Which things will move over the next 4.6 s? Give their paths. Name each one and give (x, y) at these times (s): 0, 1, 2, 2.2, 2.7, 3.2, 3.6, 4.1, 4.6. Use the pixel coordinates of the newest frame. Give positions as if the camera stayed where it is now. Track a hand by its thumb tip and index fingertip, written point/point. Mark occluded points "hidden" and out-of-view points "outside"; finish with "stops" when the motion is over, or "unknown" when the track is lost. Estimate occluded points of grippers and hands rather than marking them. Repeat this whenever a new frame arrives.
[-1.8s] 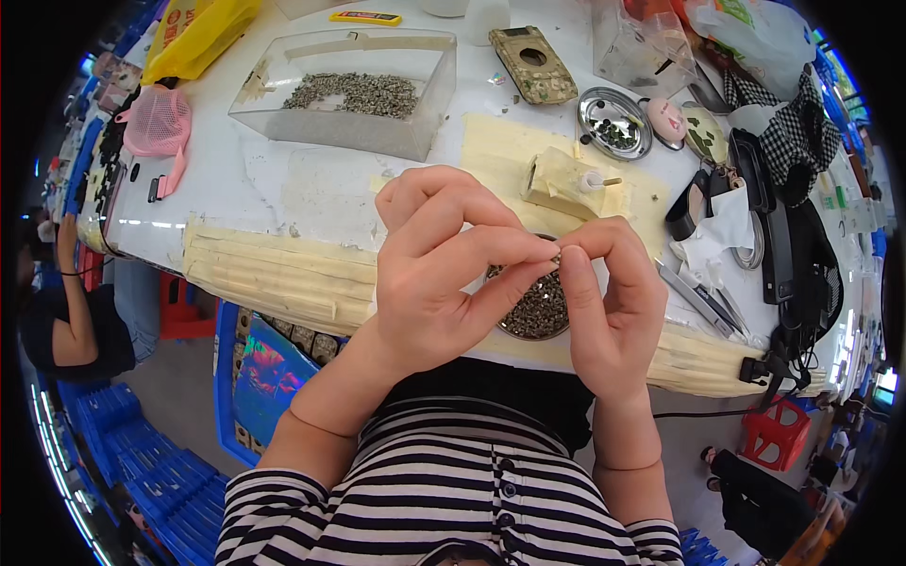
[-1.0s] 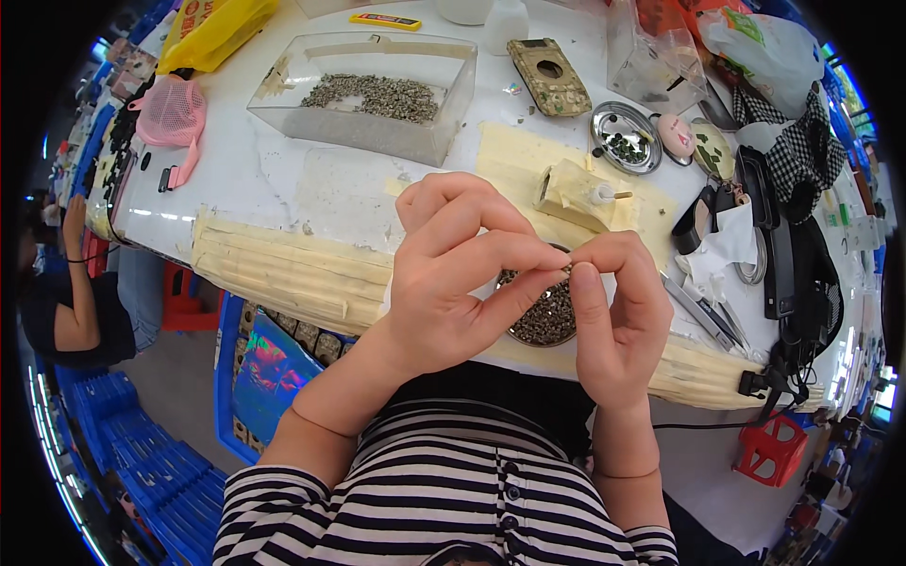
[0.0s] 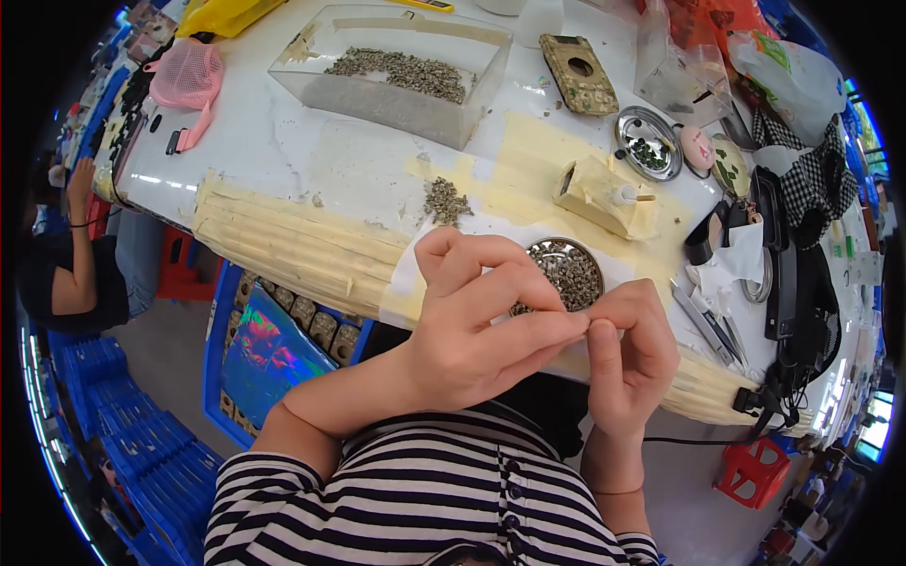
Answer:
small metal track link: hidden hidden hidden hidden (527, 236) (564, 278) stops
left hand: (551, 337)/(576, 321) (553, 340)/(574, 323) (443, 196)/(442, 176) (443, 197)/(441, 185) (511, 247)/(507, 232) (544, 269)/(550, 265) (546, 291)/(552, 267) (537, 287)/(545, 271) (547, 285)/(554, 267)
right hand: (577, 321)/(580, 315) (581, 326)/(593, 326) (590, 303)/(596, 299) (588, 304)/(597, 301) (588, 302)/(600, 295) (567, 284)/(582, 276) stops

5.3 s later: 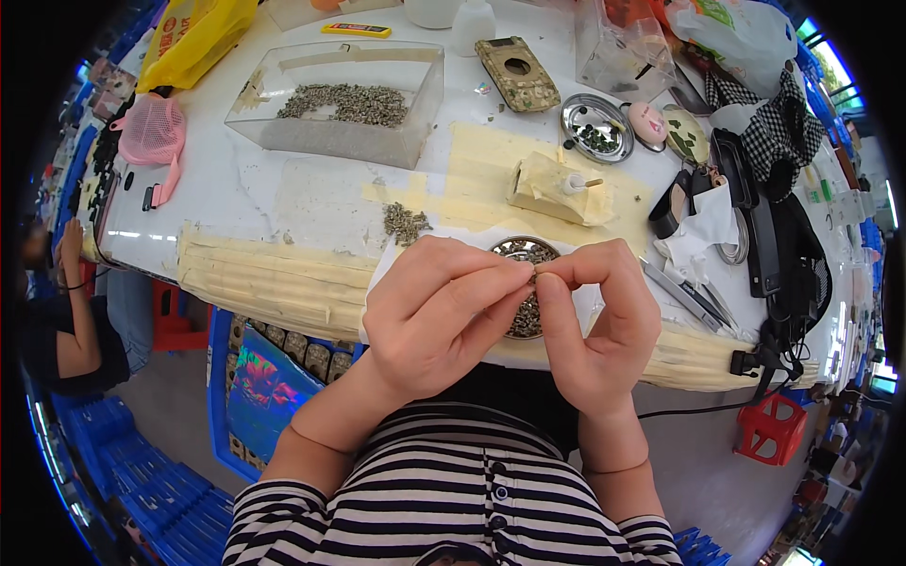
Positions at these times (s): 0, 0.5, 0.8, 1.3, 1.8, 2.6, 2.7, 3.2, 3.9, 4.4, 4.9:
small metal track link: (534, 276) (536, 276) (538, 275) (542, 275) (548, 272) (551, 262) (543, 254) (526, 240) (531, 246) (543, 264) (540, 256)
left hand: (513, 287)/(523, 266) (515, 281)/(523, 262) (515, 282)/(522, 264) (520, 281)/(533, 261) (521, 274)/(535, 259) (530, 268)/(538, 249) (521, 259)/(530, 242) (510, 248)/(514, 231) (514, 255)/(522, 233) (514, 277)/(536, 247) (518, 262)/(527, 241)
right hand: (535, 280)/(547, 279) (539, 278)/(540, 277) (538, 276)/(535, 277) (545, 277)/(548, 273) (546, 275)/(558, 272) (563, 260)/(565, 256) (605, 233)/(612, 228) (602, 191)/(613, 185) (536, 267)/(542, 244) (534, 277)/(543, 263) (535, 269)/(546, 253)

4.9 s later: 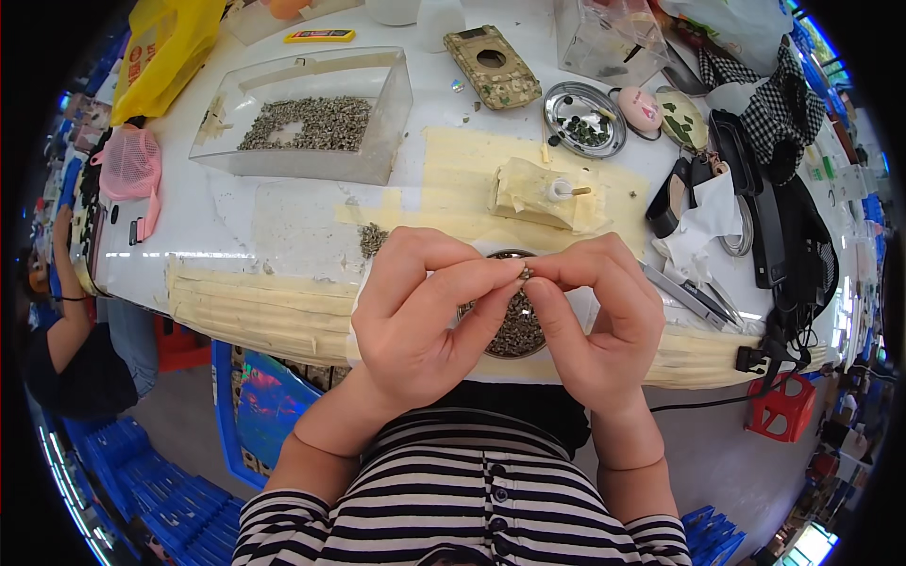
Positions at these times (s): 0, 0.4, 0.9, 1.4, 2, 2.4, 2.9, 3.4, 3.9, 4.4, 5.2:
small metal track link: (525, 273) (531, 276) (533, 286) (536, 293) (536, 282) (536, 299) (540, 305) (539, 304) (542, 314) (538, 293) (537, 295)
left hand: (503, 279)/(508, 262) (504, 283)/(519, 266) (505, 292)/(513, 274) (510, 298)/(518, 280) (508, 295)/(521, 274) (509, 306)/(527, 284) (513, 313)/(528, 291) (510, 307)/(524, 292) (515, 316)/(529, 302) (511, 301)/(517, 283) (509, 297)/(520, 285)
right hand: (522, 286)/(532, 269) (535, 279)/(542, 277) (536, 282)/(535, 282) (536, 295)/(531, 290) (536, 286)/(544, 285) (540, 292)/(536, 295) (537, 299)/(537, 299) (537, 301)/(539, 298) (540, 310)/(538, 305) (538, 294)/(543, 292) (538, 294)/(540, 291)

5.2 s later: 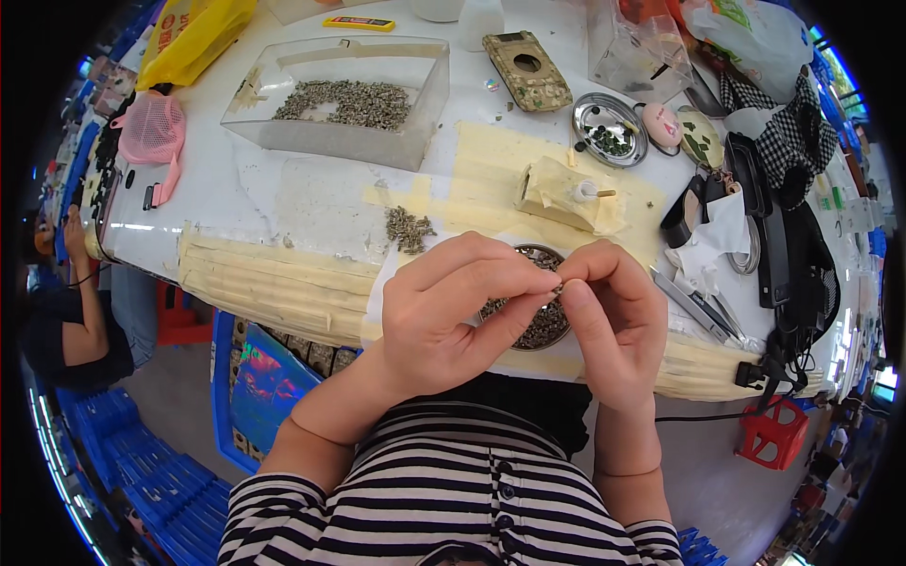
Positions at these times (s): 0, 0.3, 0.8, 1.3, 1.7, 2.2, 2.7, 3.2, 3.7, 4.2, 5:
left hand: (530, 289)/(544, 276) (514, 357)/(511, 311) unknown

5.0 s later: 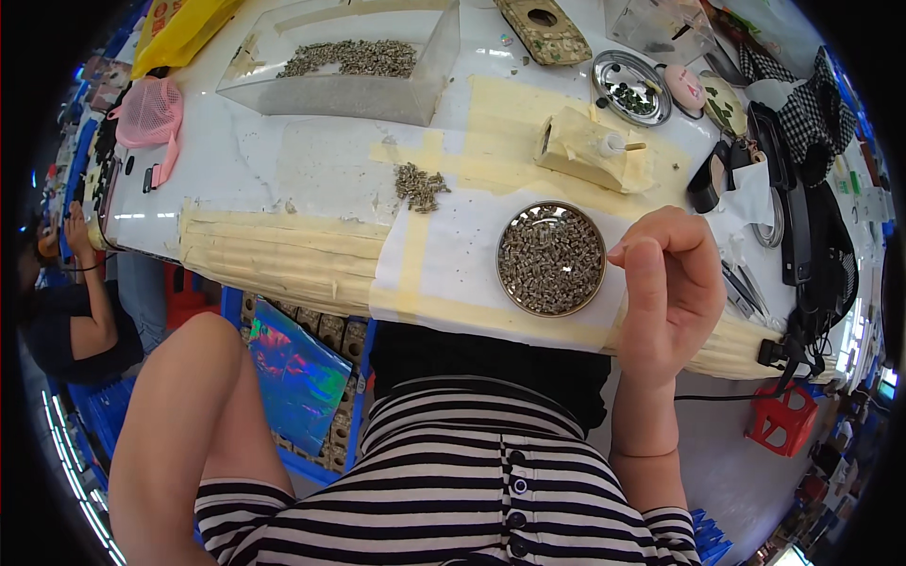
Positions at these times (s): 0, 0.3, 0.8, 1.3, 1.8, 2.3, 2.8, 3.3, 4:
small metal track link: hidden hidden hidden hidden hidden hidden hidden (508, 227) (563, 248)
right hand: (617, 242)/(630, 247) (618, 242)/(625, 245) (617, 240)/(626, 245) (608, 246)/(619, 249) (619, 246)/(619, 256) (601, 252)/(615, 253) (601, 252)/(615, 255) (554, 258)/(560, 250) (557, 254)/(563, 252)

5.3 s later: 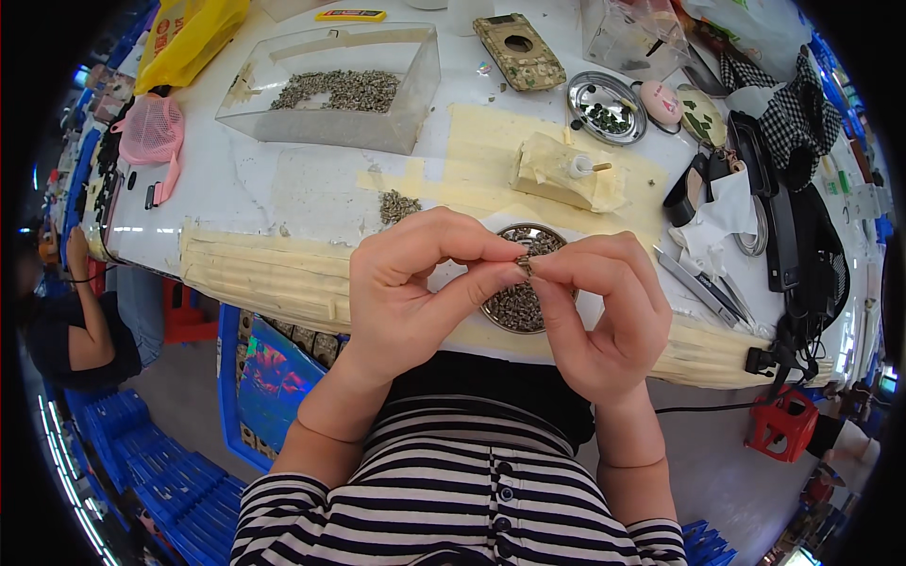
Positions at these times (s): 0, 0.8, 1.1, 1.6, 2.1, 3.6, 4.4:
small metal track link: (525, 263) (512, 272) (528, 267) (530, 265) (527, 265) (538, 278) (529, 257)
left hand: (507, 280)/(509, 255) (512, 294)/(500, 273) (517, 286)/(514, 261) (507, 278)/(506, 256) (514, 273)/(511, 255) (508, 285)/(518, 267) (501, 268)/(504, 250)
right hand: (531, 276)/(541, 260) (524, 287)/(514, 254) (534, 276)/(532, 245) (532, 271)/(540, 248) (533, 279)/(526, 247) (528, 286)/(534, 274) (541, 277)/(547, 257)

